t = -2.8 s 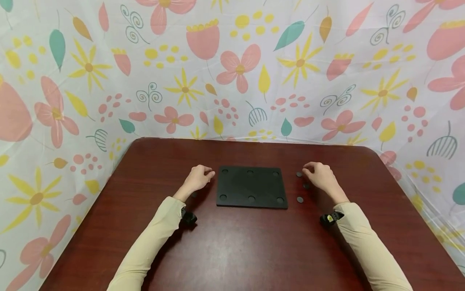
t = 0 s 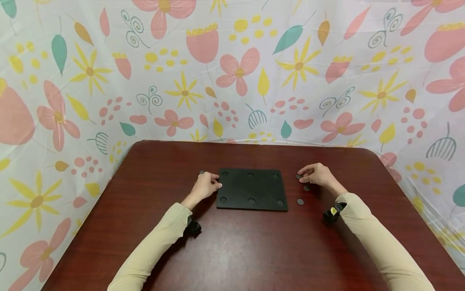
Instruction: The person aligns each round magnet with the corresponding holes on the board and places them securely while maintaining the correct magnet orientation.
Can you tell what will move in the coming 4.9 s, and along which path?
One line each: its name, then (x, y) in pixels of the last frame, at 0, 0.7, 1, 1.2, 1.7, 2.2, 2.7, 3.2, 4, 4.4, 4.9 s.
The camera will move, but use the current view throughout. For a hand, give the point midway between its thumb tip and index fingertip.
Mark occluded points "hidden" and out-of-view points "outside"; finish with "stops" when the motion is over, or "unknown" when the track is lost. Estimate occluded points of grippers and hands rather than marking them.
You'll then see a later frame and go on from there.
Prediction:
round dark gray magnet: (299, 176) (298, 176) (298, 176) (298, 175) (298, 170) (290, 165) (281, 164) (274, 165) (265, 167) (259, 168) (255, 168)
right hand: (306, 177) (306, 177) (306, 177) (306, 177) (305, 169) (297, 165) (288, 165) (281, 166) (271, 168) (266, 169) (262, 170)

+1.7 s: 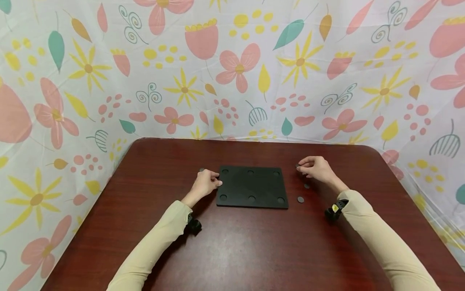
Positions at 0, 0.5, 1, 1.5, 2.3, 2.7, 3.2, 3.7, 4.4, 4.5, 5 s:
round dark gray magnet: (299, 168) (291, 163) (282, 162) (274, 163) (265, 165) (260, 166) (256, 166) (249, 166) (242, 166) (241, 166) (238, 166)
right hand: (306, 167) (298, 163) (289, 163) (281, 164) (272, 166) (267, 167) (262, 168) (255, 167) (249, 167) (248, 168) (245, 167)

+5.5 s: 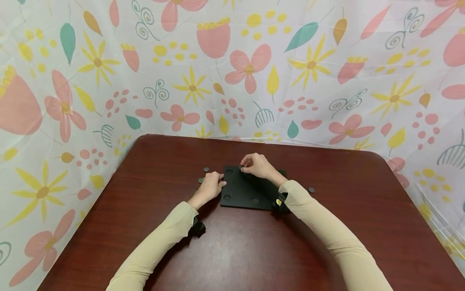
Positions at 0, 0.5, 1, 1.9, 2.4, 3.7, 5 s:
round dark gray magnet: (242, 167) (241, 169) (239, 169) (236, 169) (234, 169) (228, 169) (230, 168)
right hand: (248, 168) (247, 169) (246, 170) (243, 169) (241, 170) (235, 170) (237, 169)

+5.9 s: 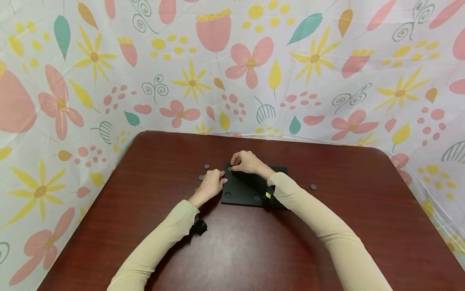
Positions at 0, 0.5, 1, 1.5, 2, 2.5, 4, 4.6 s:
right hand: (239, 167) (251, 160) (266, 161) (274, 163) (285, 167) (297, 168) (313, 183) (318, 185)

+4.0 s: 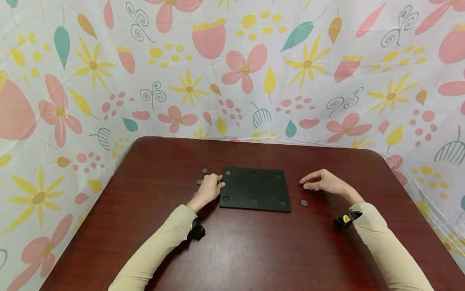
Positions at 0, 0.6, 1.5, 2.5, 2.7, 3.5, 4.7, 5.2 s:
round dark gray magnet: (310, 190) (310, 190) (310, 189) (309, 184) (307, 182) (293, 175) (275, 171) (268, 171)
right hand: (309, 185) (315, 187) (317, 189) (317, 184) (315, 183) (299, 177) (282, 173) (275, 173)

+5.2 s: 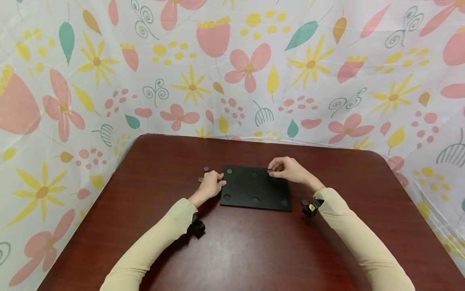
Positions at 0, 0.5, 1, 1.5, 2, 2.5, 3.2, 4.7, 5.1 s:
round dark gray magnet: (270, 171) (265, 170) (261, 171) (257, 172) stops
right hand: (276, 173) (272, 172) (268, 172) (264, 173) (262, 173) (262, 173) (267, 172) (287, 172) (296, 173)

